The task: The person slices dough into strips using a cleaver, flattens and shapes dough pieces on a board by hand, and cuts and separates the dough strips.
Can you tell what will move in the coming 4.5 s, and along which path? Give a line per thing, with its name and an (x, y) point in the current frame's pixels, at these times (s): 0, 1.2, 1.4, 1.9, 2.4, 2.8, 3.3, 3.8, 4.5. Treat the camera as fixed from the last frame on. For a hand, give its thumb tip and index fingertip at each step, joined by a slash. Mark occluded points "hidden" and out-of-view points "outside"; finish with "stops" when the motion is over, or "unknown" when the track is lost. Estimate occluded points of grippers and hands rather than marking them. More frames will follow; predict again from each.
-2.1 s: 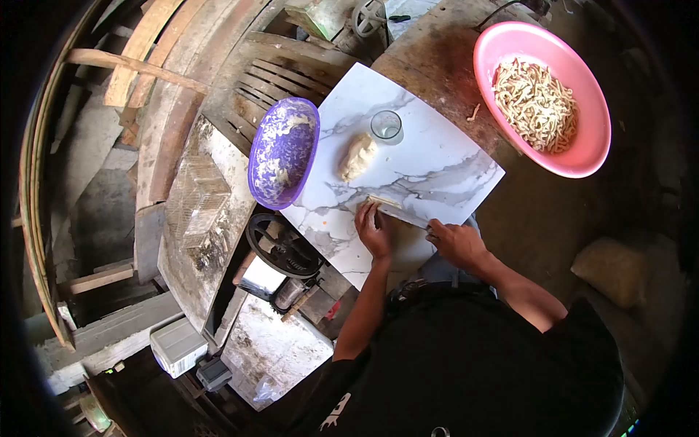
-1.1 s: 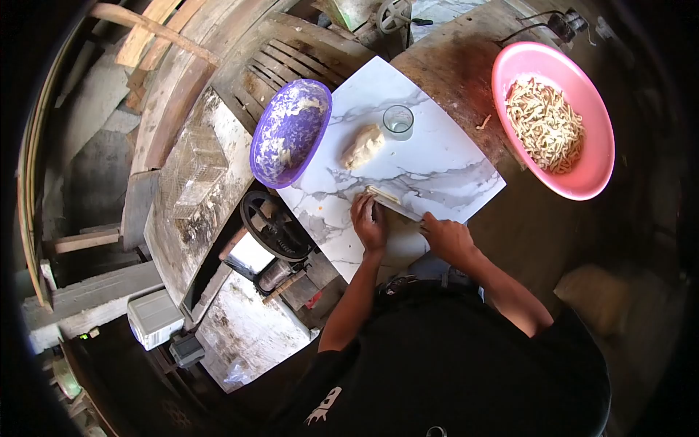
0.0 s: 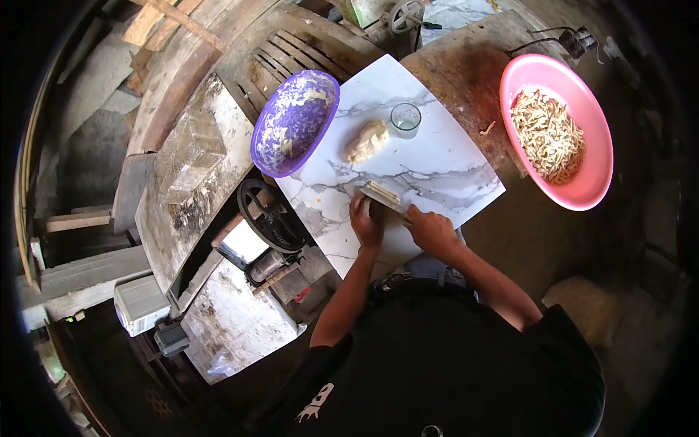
metal cleaver: (391, 208) (375, 203) (394, 210) (412, 222) (375, 204) (376, 204) (422, 229) (378, 209) (409, 226)
left hand: (374, 199)/(370, 194) (380, 213)/(374, 199) (379, 212)/(374, 199) (376, 211)/(371, 199) (377, 211)/(371, 202) (377, 211)/(372, 202) (375, 210)/(371, 204) (371, 211)/(367, 202) (369, 209)/(364, 203)
right hand: (412, 224)/(413, 213) (402, 220)/(404, 210) (417, 232)/(420, 222) (430, 249)/(437, 239) (398, 224)/(400, 215) (402, 225)/(403, 215) (440, 252)/(445, 243) (400, 232)/(404, 222) (431, 249)/(436, 240)

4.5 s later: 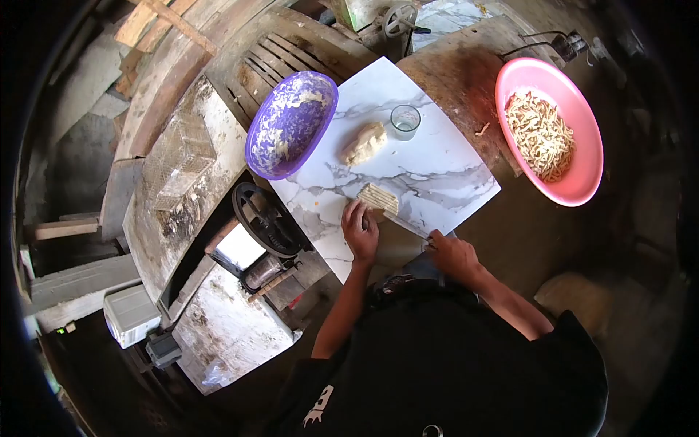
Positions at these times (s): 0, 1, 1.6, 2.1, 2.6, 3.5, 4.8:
metal cleaver: (410, 226) (377, 213) (414, 232) (370, 211) (418, 236) (371, 216) (375, 221)
right hand: (432, 249)/(436, 239) (393, 232)/(400, 222) (433, 258)/(439, 246) (389, 231)/(396, 224) (438, 260)/(445, 252) (395, 239)/(397, 227) (398, 243)/(401, 231)

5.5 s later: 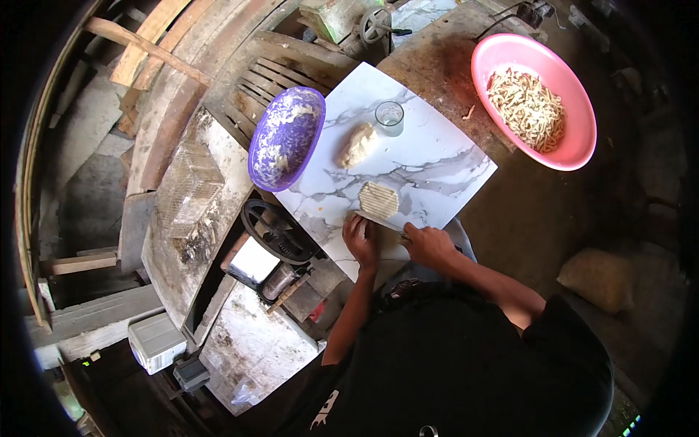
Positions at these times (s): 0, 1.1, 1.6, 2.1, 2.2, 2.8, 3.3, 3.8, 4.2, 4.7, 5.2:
metal cleaver: (384, 222) (438, 215) (419, 172) (420, 171) (416, 167) stops
left hand: (371, 222)/(366, 218) (368, 218)/(362, 214) (361, 218)/(359, 219) (394, 200)/(405, 192) (410, 185)/(421, 178) (459, 158)/(456, 153) (365, 224)/(359, 225) (365, 213)/(357, 208) (364, 211)/(359, 211) (362, 213)/(363, 214) (383, 223)/(386, 221)
right hand: (405, 242)/(411, 234) (452, 233)/(463, 229) (440, 182)/(445, 172) (445, 172)/(444, 158) (447, 169)/(442, 156) (490, 145)/(486, 140) (542, 104)/(540, 101) (417, 171)/(409, 168) (379, 182)/(367, 181) (375, 183)/(373, 181) (407, 191)/(404, 187)

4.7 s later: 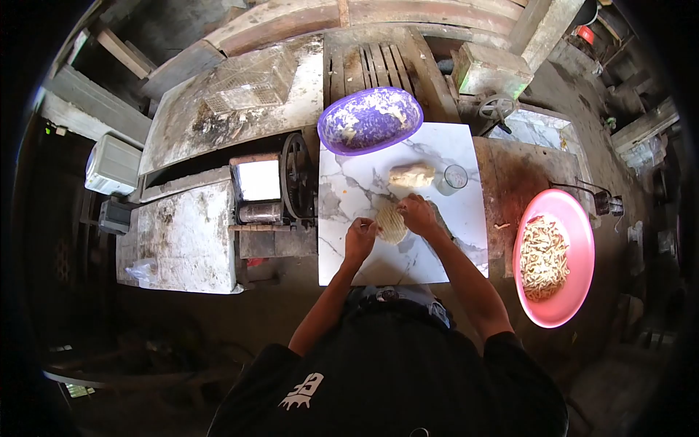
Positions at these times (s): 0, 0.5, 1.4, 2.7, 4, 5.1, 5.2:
left hand: (374, 223)/(372, 224) (386, 243)/(387, 244) (474, 277)/(475, 266) (375, 225)/(370, 218) (380, 219)/(375, 214) (382, 243)/(379, 243) (390, 244)/(386, 243)
right hand: (401, 211)/(400, 209) (421, 237)/(421, 232) (480, 276)/(482, 271) (548, 233)/(547, 229) (395, 214)/(394, 200) (551, 249)/(556, 236) (565, 247)/(568, 240)

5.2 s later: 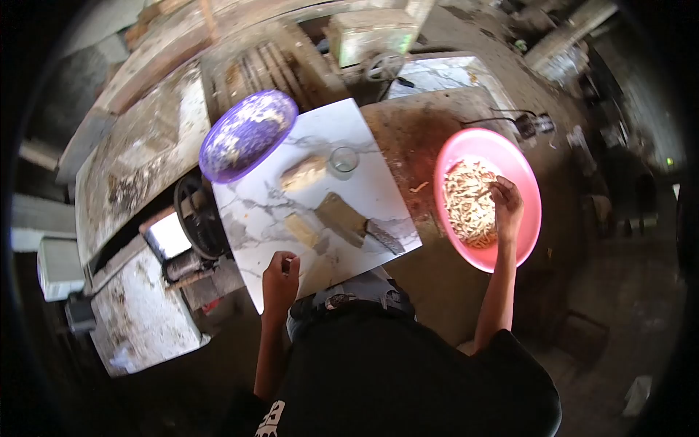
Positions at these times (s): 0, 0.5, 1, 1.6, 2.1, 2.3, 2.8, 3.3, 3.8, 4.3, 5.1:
left hand: (295, 258)/(293, 257) (389, 259)/(385, 255) (423, 256)/(417, 238) (415, 247)/(414, 234) (322, 245)/(315, 235) (276, 241)/(269, 234) (286, 229)/(282, 224) (289, 229)/(285, 227) (283, 226)/(277, 219) (287, 225)/(285, 221) (291, 249)/(292, 249)
right hand: (494, 188)/(495, 179) (434, 240)/(425, 222) (485, 218)/(479, 215) (422, 266)/(410, 252) (500, 212)/(508, 202) (452, 202)/(452, 196) (298, 218)/(294, 214) (298, 221)/(298, 216) (299, 220)/(298, 209) (344, 254)/(348, 242) (389, 271)/(383, 264)

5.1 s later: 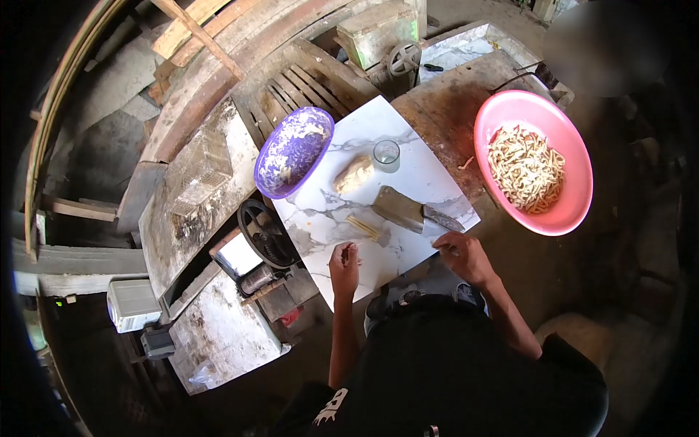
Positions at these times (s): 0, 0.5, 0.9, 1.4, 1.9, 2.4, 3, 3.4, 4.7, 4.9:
left hand: (353, 244)/(354, 244) (385, 238)/(382, 238) (477, 207)/(474, 208) (508, 198)/(500, 188) (512, 199)/(505, 192) (467, 215)/(454, 201) (348, 232)/(341, 226) (346, 219)/(341, 221) (354, 224)/(350, 224) (361, 230)/(358, 231)
right hand: (447, 248)/(439, 242) (520, 209)/(519, 203) (546, 169)/(543, 157) (537, 177)/(529, 174) (521, 209)/(509, 196) (563, 154)/(564, 146) (416, 205)/(410, 196) (353, 219)/(348, 212) (419, 252)/(418, 247) (443, 249)/(441, 242)

